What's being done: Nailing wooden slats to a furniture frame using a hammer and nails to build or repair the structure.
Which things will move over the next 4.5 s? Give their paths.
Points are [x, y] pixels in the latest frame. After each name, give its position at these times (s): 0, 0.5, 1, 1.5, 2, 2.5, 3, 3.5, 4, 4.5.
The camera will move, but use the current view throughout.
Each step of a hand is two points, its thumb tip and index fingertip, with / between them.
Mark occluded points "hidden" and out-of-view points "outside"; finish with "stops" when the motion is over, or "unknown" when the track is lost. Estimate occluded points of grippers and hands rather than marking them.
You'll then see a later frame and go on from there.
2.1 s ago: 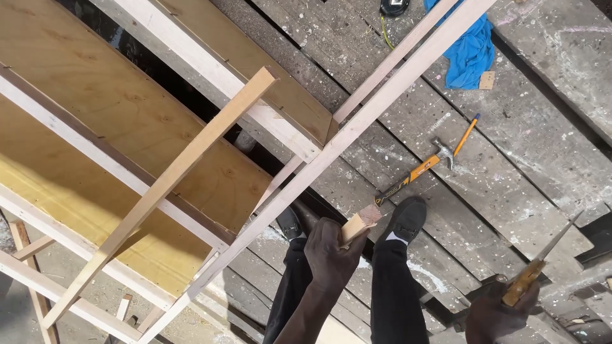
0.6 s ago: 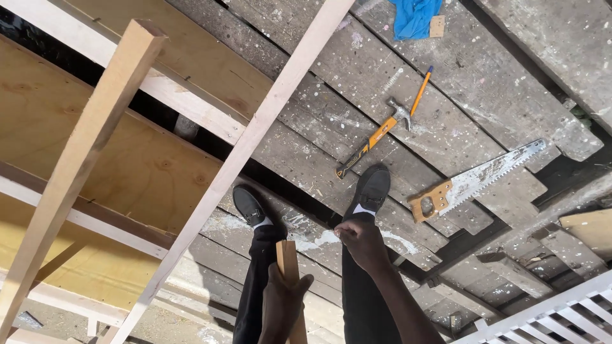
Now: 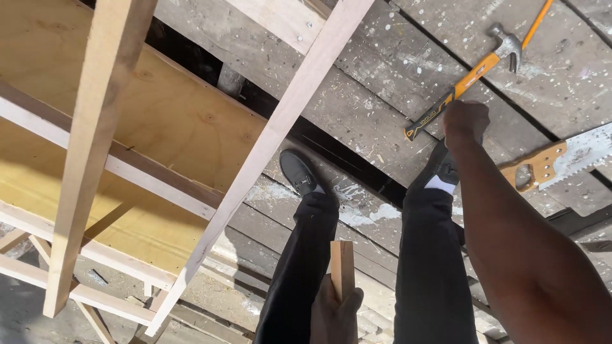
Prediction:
claw hammer with orange and black handle: [471, 78] [470, 101] [333, 291] [314, 277] stops
short wooden slat: [343, 282] [309, 296] outside outside [215, 342] [191, 287] [189, 278] [188, 277] [190, 289] [193, 298]
left hand: [357, 294]/[343, 301] [316, 308]/[301, 311] outside outside outside [155, 300]/[149, 301] [154, 312]/[150, 313] [165, 331]/[162, 313] [182, 321]/[157, 301] [181, 317]/[160, 303]
right hand: [455, 114]/[449, 117] [397, 138]/[423, 124] [323, 332]/[328, 319] [277, 323]/[288, 319] [220, 336]/[215, 329] [197, 280]/[202, 274] [192, 270]/[193, 267] [196, 268]/[191, 281] [192, 269]/[189, 281] [220, 277]/[218, 272]

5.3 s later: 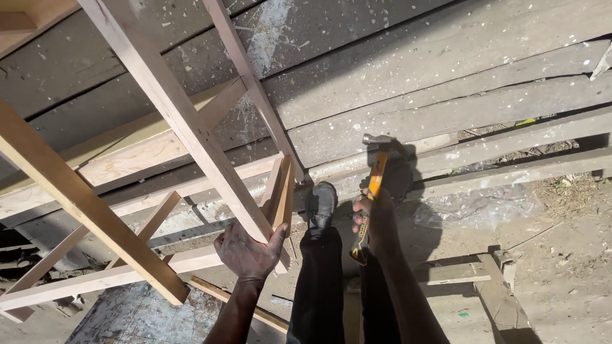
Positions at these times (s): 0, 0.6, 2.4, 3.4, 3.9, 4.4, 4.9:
claw hammer with orange and black handle: [373, 191] [297, 265] [289, 294] [337, 306] [290, 317] [293, 280] [290, 289]
short wooden slat: [284, 196] [297, 200] [279, 205] [279, 206] [267, 206] stops
left hand: [288, 225]/[247, 223] [301, 207]/[276, 197] [297, 199]/[289, 192] [292, 198]/[287, 196] [284, 198]/[277, 192] [286, 201]/[282, 198] [284, 201]/[280, 198]
right hand: [364, 193]/[367, 189] [294, 269]/[295, 259] [268, 322]/[295, 295] [330, 297]/[326, 287] [345, 216]/[348, 213] [293, 288]/[291, 300] [288, 293]/[279, 306]

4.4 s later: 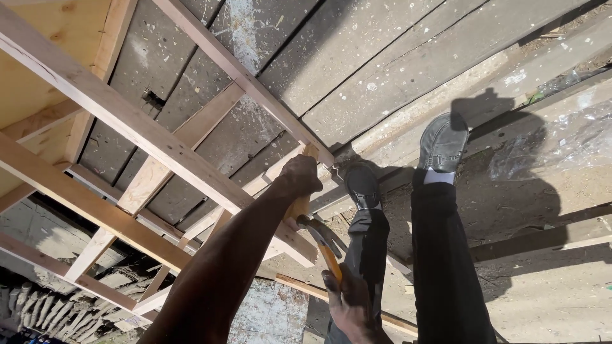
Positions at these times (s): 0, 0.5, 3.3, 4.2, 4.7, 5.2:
claw hammer with orange and black handle: [333, 268] [325, 277] [361, 220] [327, 184] [357, 166] [324, 172]
short wooden slat: [301, 194] [298, 198] [294, 191] [297, 195] [290, 183] [290, 183]
left hand: [313, 187]/[308, 185] [311, 188]/[306, 186] [309, 185]/[287, 163] [308, 188]/[292, 180] [227, 258]/[233, 248] [214, 246]/[229, 256]
right hand: [334, 276]/[338, 288] [322, 283]/[319, 297] [360, 221]/[347, 227] [330, 177]/[327, 190] [352, 162]/[351, 170] [324, 175]/[324, 180]

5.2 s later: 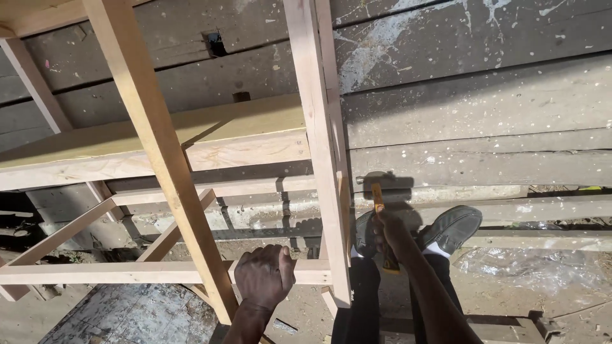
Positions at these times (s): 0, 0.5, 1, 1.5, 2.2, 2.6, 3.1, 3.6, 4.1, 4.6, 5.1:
claw hammer with orange and black handle: [381, 216] [388, 234] [377, 308] [355, 311] [377, 252] [376, 230] [386, 250] [384, 272] [386, 279] [382, 245] [383, 284]
short wooden slat: [342, 210] [342, 210] [342, 210] [342, 210] [342, 210] [342, 210] [342, 210] [333, 213] [317, 215] [314, 213] [321, 213]
left hand: [283, 251]/[282, 266] [276, 252]/[279, 259] [277, 269]/[294, 247] [285, 265]/[288, 251] [276, 222]/[251, 211] [281, 266]/[277, 260] [291, 231]/[288, 261] [315, 204]/[306, 227] [284, 191]/[276, 204] [292, 189]/[281, 198] [325, 187]/[307, 195]
right hand: [378, 218]/[378, 223] [386, 233]/[377, 248] [378, 311]/[364, 333] [355, 314]/[344, 338] [381, 221]/[375, 235] [379, 225]/[372, 245] [386, 244]/[377, 264] [383, 272]/[370, 288] [385, 281]/[372, 294] [383, 242]/[368, 252] [375, 284]/[367, 297]

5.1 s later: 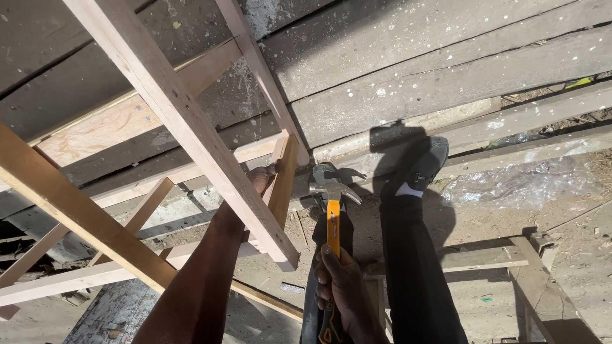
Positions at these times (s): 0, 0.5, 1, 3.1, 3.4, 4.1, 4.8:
claw hammer with orange and black handle: [333, 244] [322, 274] [339, 276] hidden hidden hidden hidden
left hand: [272, 153]/[259, 165] [270, 161]/[256, 171] [188, 226]/[194, 212] unknown
right hand: [323, 246]/[318, 260] [312, 279]/[310, 295] [339, 278]/[331, 308] unknown

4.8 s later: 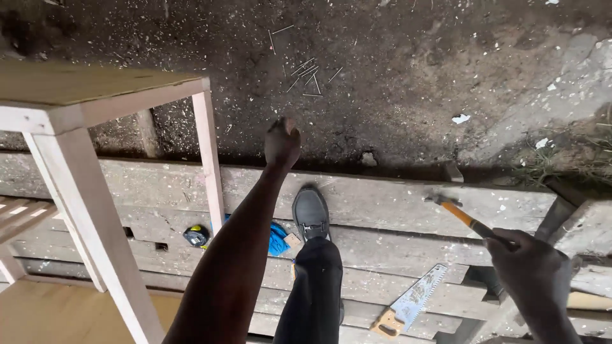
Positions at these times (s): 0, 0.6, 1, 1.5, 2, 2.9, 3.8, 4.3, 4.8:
claw hammer with orange and black handle: [473, 225] [484, 214] [494, 212] [487, 212] [478, 221] [440, 324] outside outside outside
small bunch of steel nails: [304, 69] [304, 69] [308, 80] [302, 84] [293, 87] outside outside outside outside
left hand: [293, 129]/[292, 121] [304, 80]/[306, 74] [303, 90]/[305, 72] [304, 79]/[302, 77] [293, 80]/[295, 80] outside outside outside outside
right hand: [494, 241]/[493, 234] [509, 236]/[513, 228] [525, 223]/[526, 219] [520, 229]/[524, 222] [505, 241]/[506, 237] [451, 341]/[449, 343] outside outside outside

